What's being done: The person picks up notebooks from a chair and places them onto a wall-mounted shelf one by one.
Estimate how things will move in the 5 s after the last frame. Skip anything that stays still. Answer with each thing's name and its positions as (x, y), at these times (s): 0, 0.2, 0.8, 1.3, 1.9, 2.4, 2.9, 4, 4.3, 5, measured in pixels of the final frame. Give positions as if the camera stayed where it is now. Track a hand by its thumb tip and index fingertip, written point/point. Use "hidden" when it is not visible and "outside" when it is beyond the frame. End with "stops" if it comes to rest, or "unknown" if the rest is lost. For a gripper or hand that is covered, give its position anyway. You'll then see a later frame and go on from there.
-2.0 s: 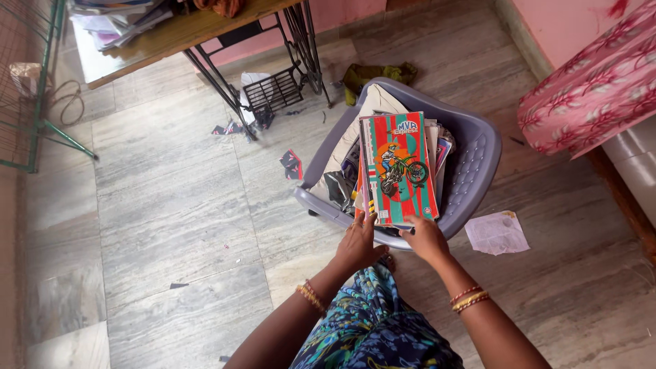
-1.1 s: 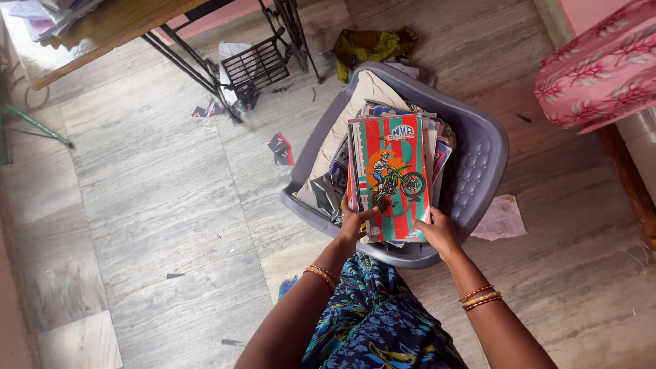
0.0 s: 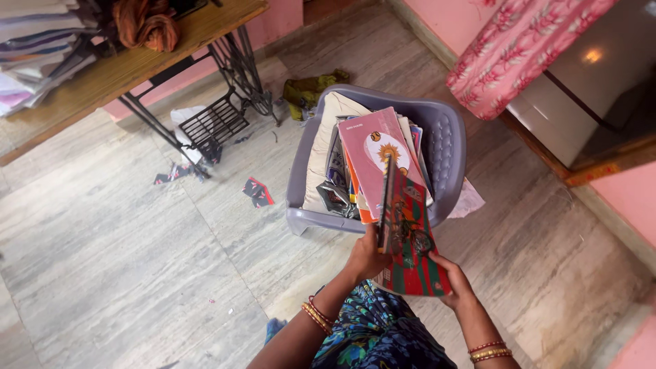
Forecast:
red and teal striped motorbike notebooks: (410, 231) (439, 238) (566, 303) outside outside outside outside hidden hidden hidden
left hand: (391, 256)/(378, 230) (410, 279)/(407, 247) (507, 328)/(518, 293) outside outside outside outside unknown
right hand: (433, 253)/(421, 252) (448, 263)/(430, 261) (594, 346)/(581, 334) outside outside outside outside unknown

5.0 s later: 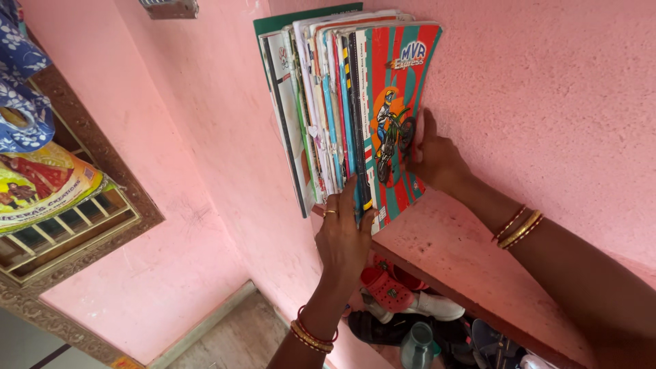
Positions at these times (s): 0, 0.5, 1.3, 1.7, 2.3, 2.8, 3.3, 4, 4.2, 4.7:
red and teal striped motorbike notebooks: (395, 123) (394, 118) (390, 115) (389, 114) (391, 121) (385, 122) (383, 119) (371, 126) (371, 127) (380, 121)
left hand: (374, 212)/(351, 177) (369, 208)/(342, 173) (370, 223)/(337, 179) (366, 221)/(337, 182) (365, 220)/(345, 187) (364, 221)/(340, 189) (364, 220)/(339, 190) (355, 229)/(332, 204) (350, 235)/(326, 209) (333, 259)/(304, 229)
right hand: (407, 168)/(429, 108) (372, 204)/(387, 120) (370, 204)/(371, 124) (372, 208)/(369, 128) (388, 156)/(400, 141) (402, 140)/(389, 144) (382, 153)/(380, 148) (366, 169)/(380, 143) (368, 165)/(380, 136) (369, 156)/(378, 124)

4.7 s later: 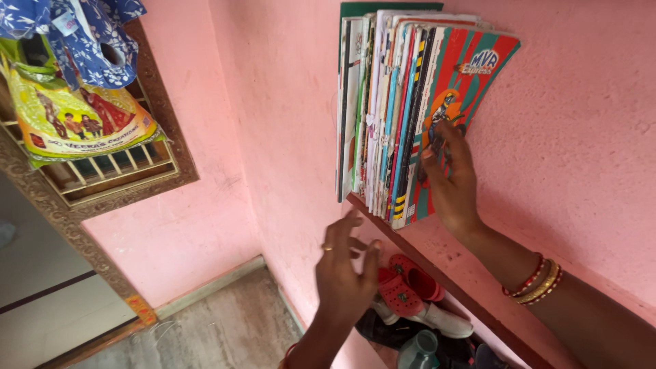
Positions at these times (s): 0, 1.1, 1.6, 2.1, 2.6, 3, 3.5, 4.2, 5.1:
red and teal striped motorbike notebooks: (448, 118) (507, 219) stops
left hand: (376, 243)/(354, 208) outside/(236, 360) outside outside outside unknown
right hand: (427, 153)/(441, 124) outside outside outside outside unknown

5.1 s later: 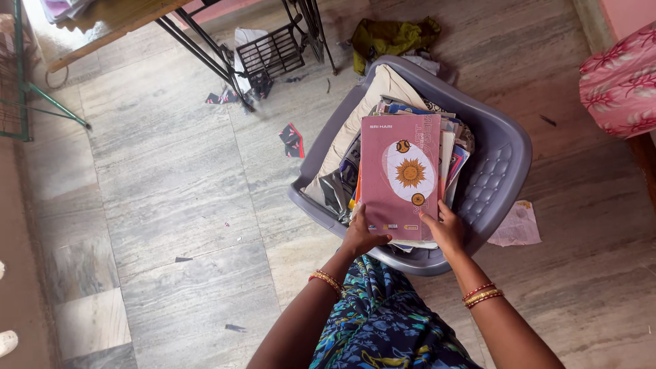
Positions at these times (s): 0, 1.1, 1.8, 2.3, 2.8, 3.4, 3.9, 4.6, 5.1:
mauve notebook with sun emblem: (401, 176) (373, 231) outside outside outside outside outside hidden hidden
left hand: (389, 239)/(360, 204) (339, 269)/(346, 250) outside outside outside outside outside unknown
right hand: (420, 214)/(440, 201) (415, 254)/(408, 251) outside outside outside outside outside unknown

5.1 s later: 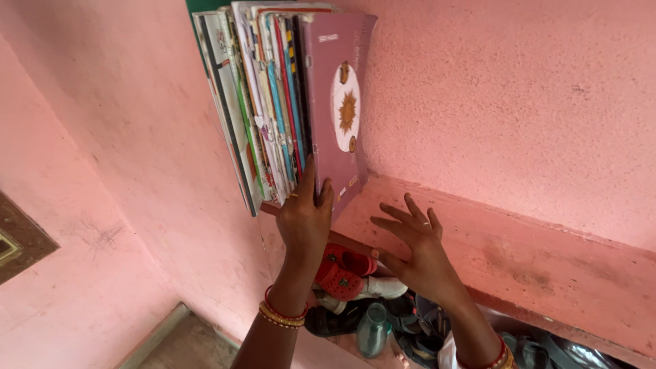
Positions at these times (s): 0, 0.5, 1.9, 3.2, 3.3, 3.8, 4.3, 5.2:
mauve notebook with sun emblem: (339, 113) (334, 148) stops
left hand: (327, 182)/(310, 159) (324, 231)/(306, 196) (344, 241)/(320, 205) outside outside outside unknown
right hand: (374, 256)/(373, 221) (375, 275)/(366, 237) (377, 281)/(366, 242) (388, 310)/(388, 276) (388, 348)/(385, 311) outside unknown

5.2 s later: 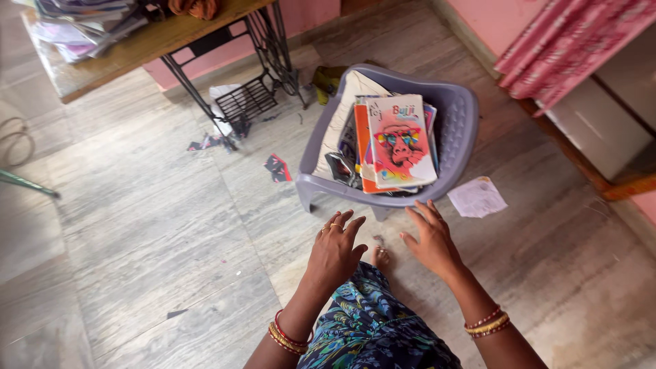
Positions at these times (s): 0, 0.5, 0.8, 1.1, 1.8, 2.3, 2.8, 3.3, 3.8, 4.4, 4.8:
white Bujji gorilla notebook: (401, 140) (403, 138) (408, 139) (401, 148) (417, 151) (549, 209) outside outside outside outside hidden
left hand: (363, 250)/(360, 218) (402, 182)/(388, 152) (400, 180)/(379, 171) (398, 186)/(376, 179) (393, 181)/(390, 166) (473, 247)/(484, 221) outside/(609, 368) outside outside outside unknown
right hand: (403, 235)/(409, 208) (420, 167)/(425, 156) (420, 169)/(430, 149) (420, 171)/(427, 158) (437, 188)/(435, 178) (519, 278)/(548, 259) outside outside outside unknown

